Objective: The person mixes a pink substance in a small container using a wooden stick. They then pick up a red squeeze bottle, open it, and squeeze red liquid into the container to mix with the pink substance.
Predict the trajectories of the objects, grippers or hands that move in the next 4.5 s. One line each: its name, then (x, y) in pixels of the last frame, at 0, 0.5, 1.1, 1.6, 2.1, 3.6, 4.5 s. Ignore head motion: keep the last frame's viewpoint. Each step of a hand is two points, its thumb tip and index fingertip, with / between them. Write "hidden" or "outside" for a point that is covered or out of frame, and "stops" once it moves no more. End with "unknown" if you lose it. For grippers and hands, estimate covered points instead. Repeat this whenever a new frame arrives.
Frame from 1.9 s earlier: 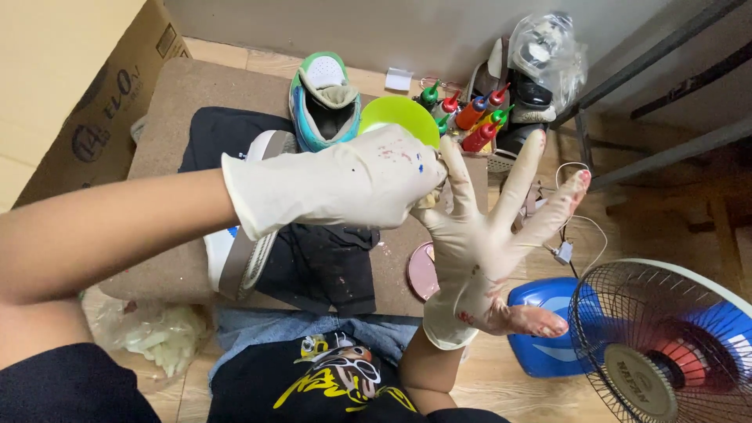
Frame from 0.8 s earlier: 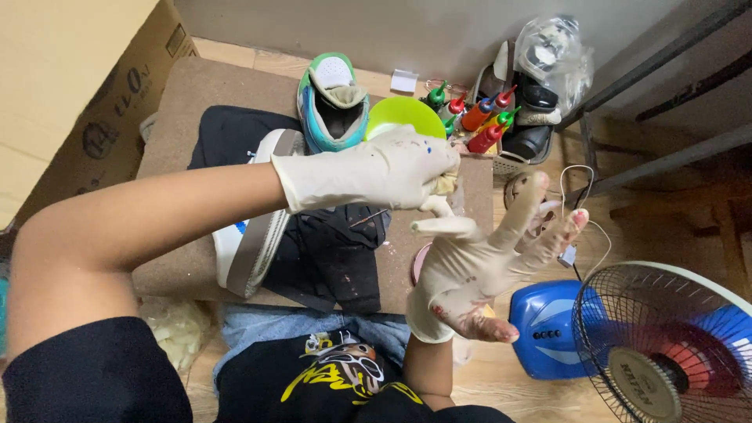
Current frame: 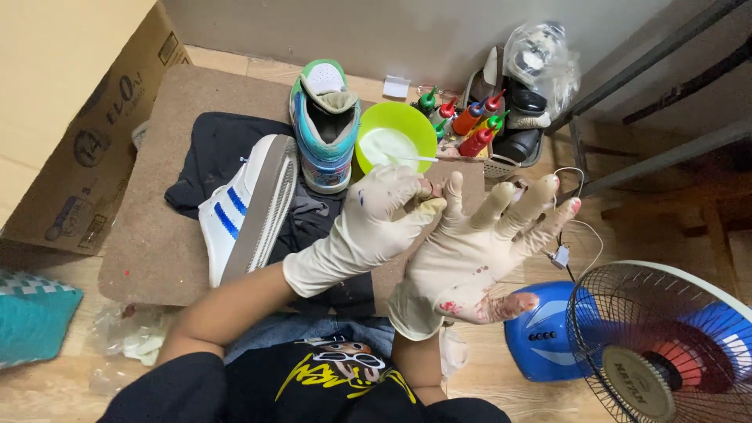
left hand: (442, 201)/(433, 194) (445, 199)/(426, 203) (453, 235)/(457, 228) (496, 326)/(468, 317) (428, 197)/(452, 141) (396, 369)/(420, 261) (407, 313)/(397, 230)
right hand: (534, 297)/(570, 208) (541, 297)/(586, 210) (587, 132)/(586, 88) (598, 88)/(590, 65) (458, 161)/(525, 124) (375, 303)/(389, 241) (386, 285)/(403, 251)

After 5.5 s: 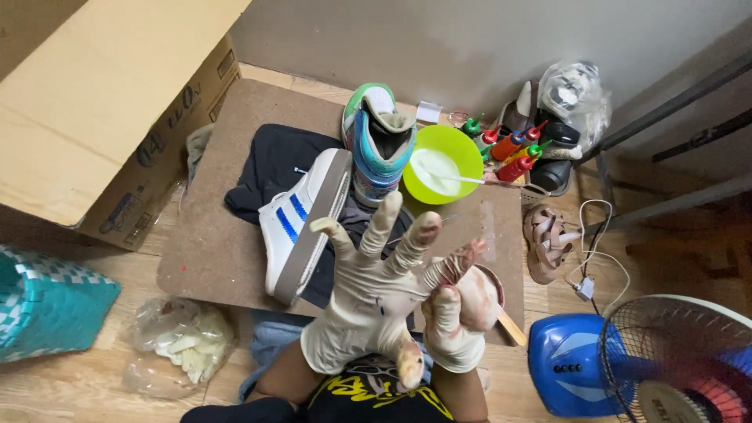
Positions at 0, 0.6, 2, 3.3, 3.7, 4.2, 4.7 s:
wooden stirring stick: (506, 323) (506, 323) (506, 323) (509, 281) (522, 283) (503, 286) (497, 292)
left hand: (459, 378)/(472, 257) (418, 238)/(419, 210) (427, 371)/(450, 307) (473, 334)/(459, 261) (476, 329)/(463, 263) (468, 323)/(459, 258) (470, 323)/(458, 254)
right hand: (448, 289)/(478, 248) (414, 239)/(414, 264) (569, 328)/(544, 262) (524, 281)/(529, 275) (540, 282)/(532, 276) (521, 286)/(516, 296) (513, 292)/(508, 302)

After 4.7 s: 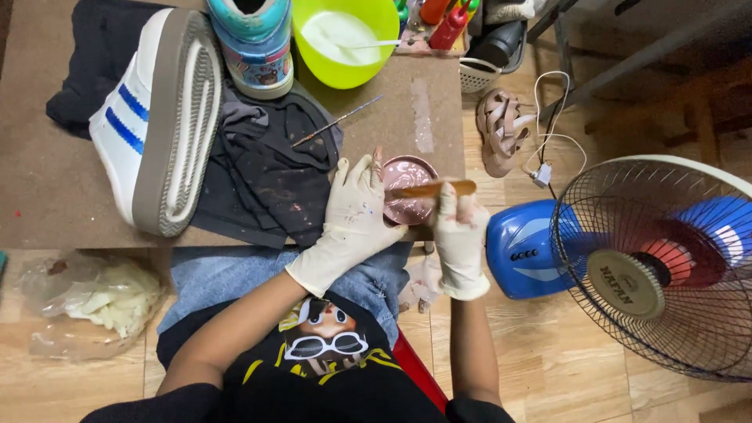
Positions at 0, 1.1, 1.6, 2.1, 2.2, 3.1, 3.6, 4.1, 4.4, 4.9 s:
wooden stirring stick: (431, 190) (456, 216) (459, 199) (451, 204) (444, 202) (433, 194) (440, 199) (458, 198) (440, 179) (447, 205)
left hand: (405, 229)/(379, 152) (413, 232)/(384, 157) (412, 236)/(385, 156) (430, 233)/(396, 148) (429, 235)/(393, 151) (424, 227)/(392, 154) (423, 230)/(390, 155) (419, 231)/(392, 151) stops
right hand: (448, 186)/(443, 200) (477, 212)/(465, 222) (482, 194)/(470, 216) (468, 206)/(459, 222) (461, 201)/(453, 215) (457, 182)/(442, 201) (459, 190)/(449, 207) (476, 198)/(468, 206) (457, 175)/(450, 185) (468, 196)/(461, 208)

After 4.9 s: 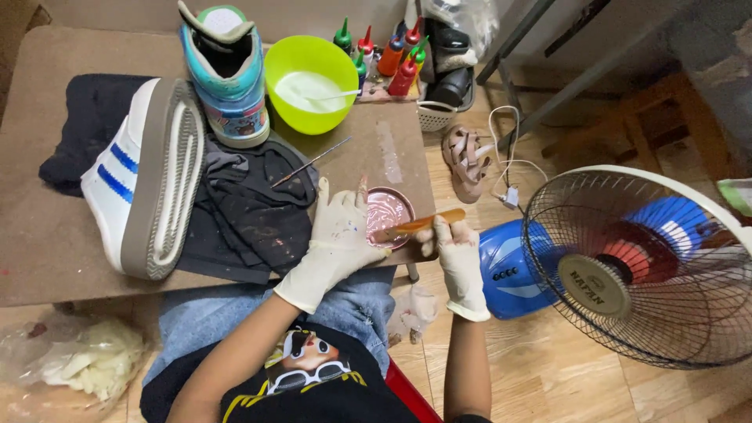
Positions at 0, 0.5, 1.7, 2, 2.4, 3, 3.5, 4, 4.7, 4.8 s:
wooden stirring stick: (418, 226) (429, 231) (437, 233) (410, 225) (410, 234) (427, 216) (410, 229) (428, 218) stops
right hand: (437, 216)/(431, 227) (442, 223)/(433, 250) (455, 227)/(445, 247) (424, 221)/(423, 253) (439, 229)/(433, 250) (439, 215)/(429, 221) (413, 231)/(412, 226) (452, 220)/(442, 237) stops

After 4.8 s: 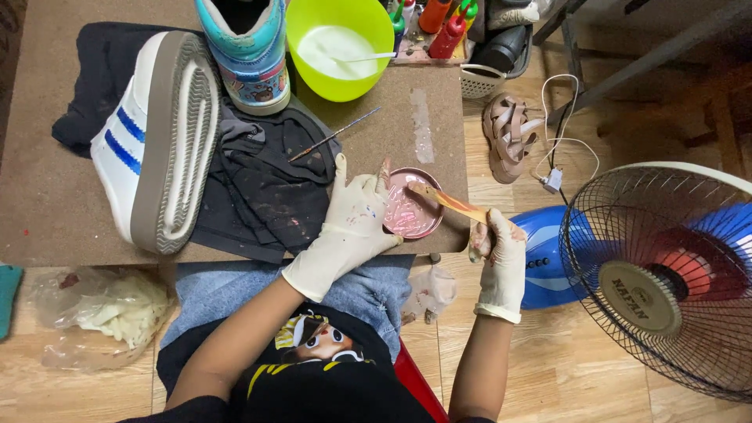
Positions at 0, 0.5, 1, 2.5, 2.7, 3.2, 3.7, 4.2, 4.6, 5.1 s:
right hand: (486, 208)/(476, 235) (474, 200)/(467, 229) (472, 202)/(464, 232) (481, 211)/(471, 239) (483, 215)/(475, 242) (476, 218)/(468, 245) (482, 213)/(475, 238) (477, 214)/(470, 239) (489, 214)/(483, 241) (493, 213)/(490, 241)

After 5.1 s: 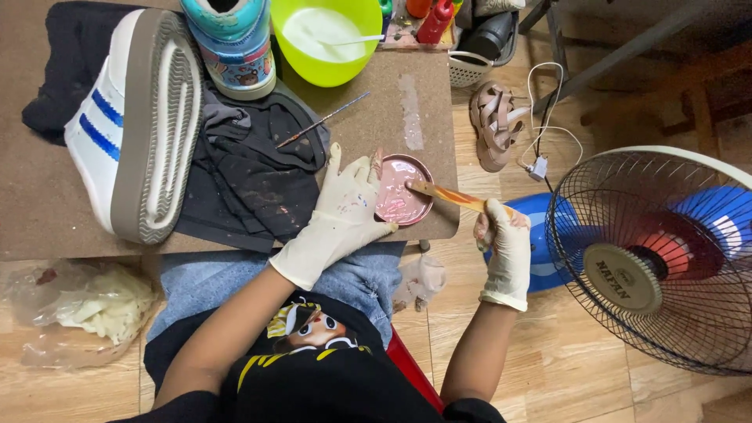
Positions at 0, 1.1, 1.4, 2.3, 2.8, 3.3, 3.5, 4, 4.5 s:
wooden stirring stick: (459, 200) (461, 204) (466, 209) (448, 203) (442, 210) (436, 213) (434, 214) (441, 217) (446, 219)
right hand: (486, 198)/(483, 225) (484, 199)/(483, 228) (487, 204)/(489, 232) (475, 203)/(475, 231) (468, 204)/(469, 237) (462, 207)/(461, 234) (460, 208)/(458, 236) (469, 213)/(467, 241) (470, 214)/(470, 242)

